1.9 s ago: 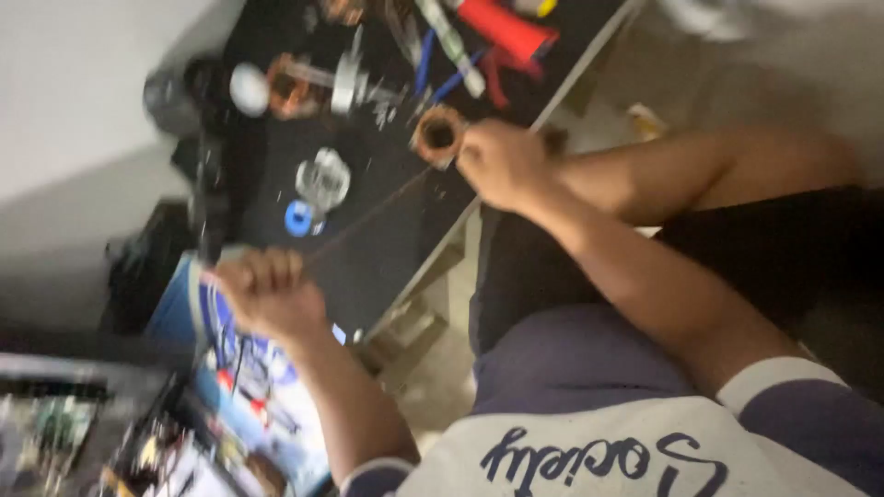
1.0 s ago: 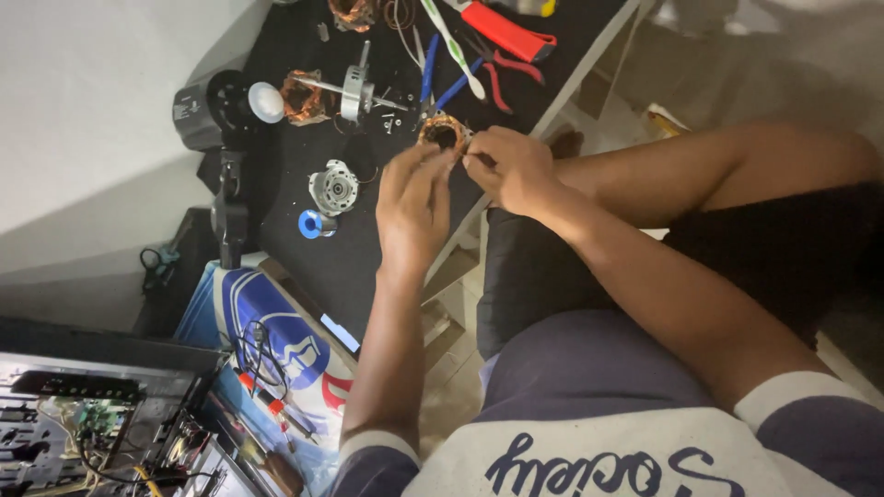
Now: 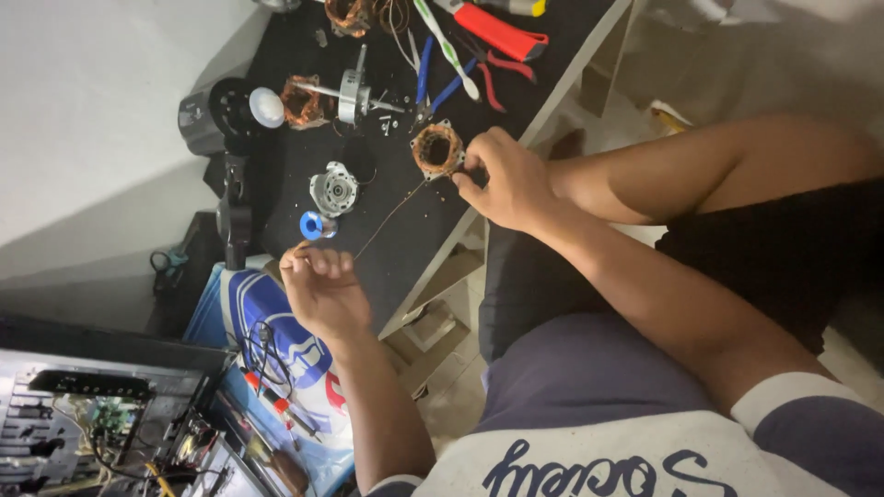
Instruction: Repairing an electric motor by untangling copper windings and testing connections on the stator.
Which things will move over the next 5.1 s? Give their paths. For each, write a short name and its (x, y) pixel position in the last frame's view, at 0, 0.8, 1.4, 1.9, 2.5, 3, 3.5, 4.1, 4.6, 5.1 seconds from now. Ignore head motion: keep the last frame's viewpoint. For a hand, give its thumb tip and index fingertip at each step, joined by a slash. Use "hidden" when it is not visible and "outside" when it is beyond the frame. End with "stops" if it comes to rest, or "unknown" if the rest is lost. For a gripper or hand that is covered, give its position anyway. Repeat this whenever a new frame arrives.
small copper-wound stator: (438, 150) (431, 147) (425, 156) (427, 155) (425, 158) (424, 157) (426, 155) (412, 151) (417, 142) (420, 138)
left hand: (294, 263)/(297, 264) (430, 193)/(420, 170) (429, 183)/(417, 180) (420, 188)/(427, 185) (418, 185)/(417, 187) (430, 179)/(434, 171) (433, 179)/(432, 172) (416, 157)/(410, 152) (433, 161)/(423, 157) (430, 160)/(421, 154)
right hand: (459, 179)/(474, 166) (446, 168)/(429, 162) (439, 178)/(447, 172) (441, 172)/(448, 171) (444, 177)/(452, 179) (438, 178)/(446, 181) (433, 180)/(441, 170) (421, 165)/(416, 137) (430, 156)/(425, 123) (432, 147)/(431, 135)

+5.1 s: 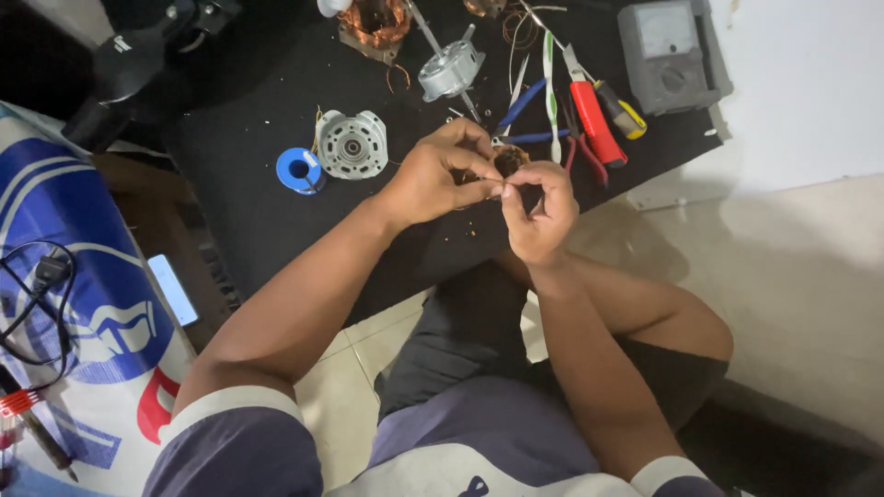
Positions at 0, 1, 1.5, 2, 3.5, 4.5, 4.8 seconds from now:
left hand: (498, 189)/(496, 178) (491, 190)/(488, 185) (493, 194)/(490, 185) (495, 194)/(491, 190) (500, 194)/(494, 190) (501, 199)/(506, 192) (502, 199)/(505, 194)
right hand: (507, 181)/(517, 172) (501, 186)/(505, 190) (493, 192)/(503, 186) (510, 183)/(511, 193) (510, 179)/(514, 186) (514, 206)/(518, 193) (514, 201)/(520, 192)

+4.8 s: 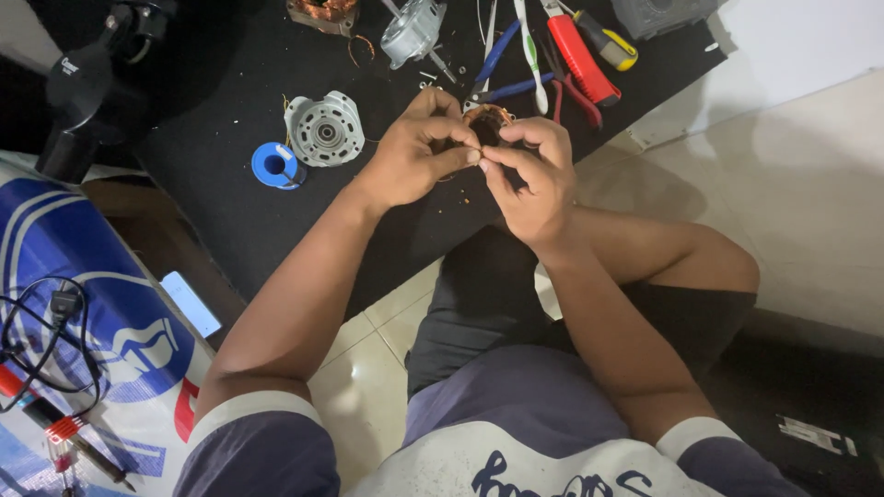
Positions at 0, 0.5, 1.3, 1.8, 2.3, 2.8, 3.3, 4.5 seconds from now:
left hand: (473, 159)/(475, 153) (472, 153)/(474, 155) (479, 152)/(483, 149) (458, 140)/(467, 143) (474, 143)/(476, 139) (468, 137)/(469, 135) (477, 142)/(468, 141) (458, 137)/(467, 126)

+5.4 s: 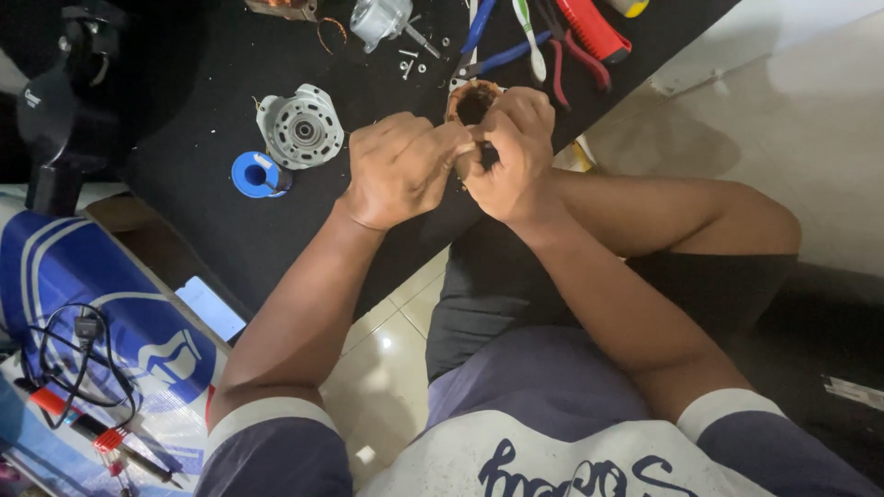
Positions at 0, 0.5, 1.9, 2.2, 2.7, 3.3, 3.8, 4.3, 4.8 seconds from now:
small copper-wound stator: (475, 109) (478, 113) (473, 115) (470, 114) (487, 127) (482, 121) stops
thin copper-colored strand: hidden hidden (620, 158) (617, 132) (576, 139) (539, 164) (504, 137) (499, 147) (494, 148)
left hand: (462, 137)/(462, 136) (423, 156)/(446, 85) (471, 151)/(471, 146) (470, 144)/(475, 134) (490, 163)/(487, 159) (495, 188)/(473, 167) (475, 162)/(475, 129) (480, 153)/(478, 136) (476, 156)/(471, 121)
right hand: (467, 126)/(477, 138) (473, 165)/(474, 162) outside outside (657, 127)/(655, 112) (550, 109)/(547, 101) (512, 113)/(505, 117) (516, 124)/(507, 126) (513, 135)/(488, 129)

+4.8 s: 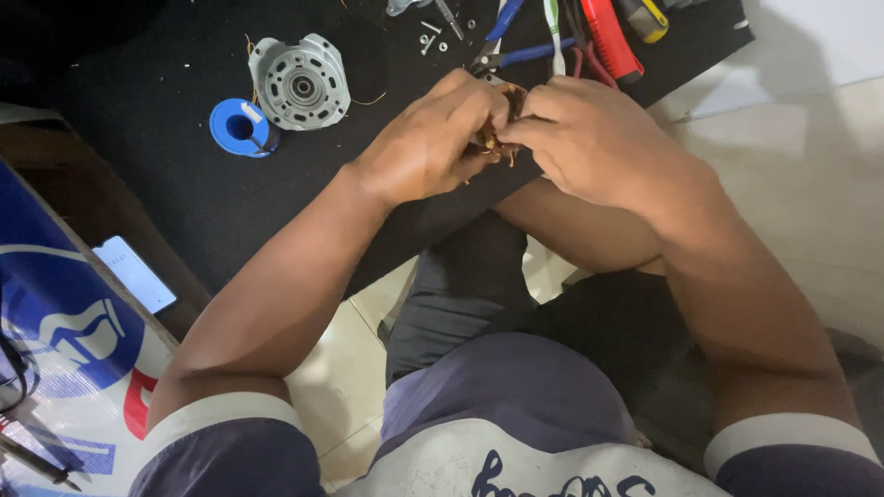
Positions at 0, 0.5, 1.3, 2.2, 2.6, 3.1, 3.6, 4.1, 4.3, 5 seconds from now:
small copper-wound stator: (500, 121) (498, 114) (508, 130) (495, 136) (481, 161) (486, 145) (485, 153) stops
thin copper-colored strand: (508, 152) (503, 158) (548, 183) (544, 223) (544, 238) (583, 240) (519, 124) (539, 239) (520, 239) (495, 206)
left hand: (488, 157)/(498, 120) (474, 160)/(491, 113) (475, 162)/(489, 135) (481, 171)/(487, 159) (477, 173)/(493, 156) (482, 181)/(492, 166) (491, 185)/(487, 180) (500, 182)/(491, 177) (497, 182)/(493, 171) (493, 187)/(500, 170)
right hand: (530, 142)/(506, 132) (528, 163)/(509, 149) (638, 258)/(645, 255) (629, 321)/(640, 313) (638, 335)/(649, 329) (714, 327)/(717, 309) outside (630, 307)/(634, 303) (575, 301)/(567, 290) (505, 221)/(505, 230)

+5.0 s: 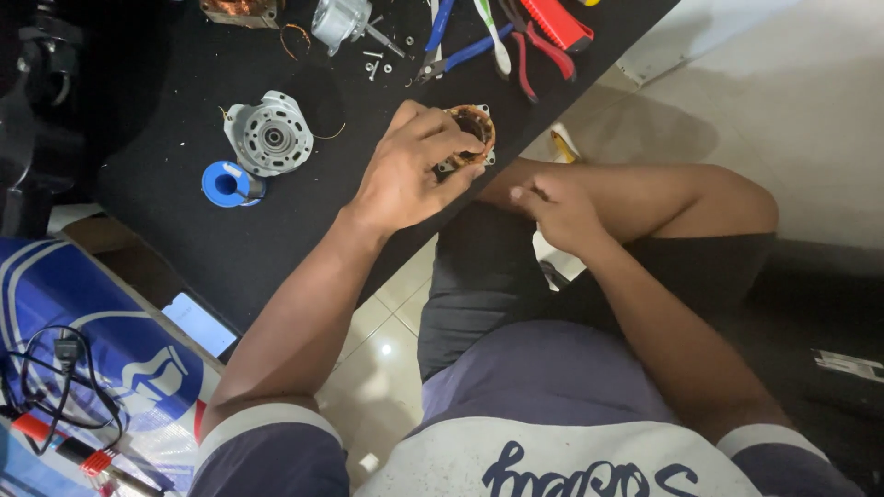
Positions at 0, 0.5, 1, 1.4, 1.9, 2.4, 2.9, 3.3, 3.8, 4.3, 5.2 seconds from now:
small copper-wound stator: (467, 137) (465, 134) (468, 148) (468, 145) (466, 141) (465, 136) (468, 128) (481, 130) stops
thin copper-colored strand: (507, 182) (513, 204) (487, 128) (480, 111) (491, 112) (513, 207) (540, 182) (536, 189) (536, 203) (508, 226) (504, 221)
left hand: (478, 168)/(479, 150) (479, 166)/(473, 158) (470, 179)/(462, 176) (468, 179)/(471, 164) (467, 175)/(471, 162) (482, 161)/(485, 149) (473, 151)/(488, 161) (476, 156)/(493, 173) (479, 164)/(495, 180) (489, 164)/(496, 168) (487, 177)/(477, 159)
right hand: (519, 195)/(522, 204) (542, 257)/(539, 254) (500, 100)/(520, 103) (477, 48)/(506, 58) (512, 36)/(526, 46) (547, 256)/(552, 264) (653, 205)/(639, 141) (619, 184)/(621, 146) (580, 179)/(580, 150) (525, 166)/(521, 157) (511, 178)/(511, 173)

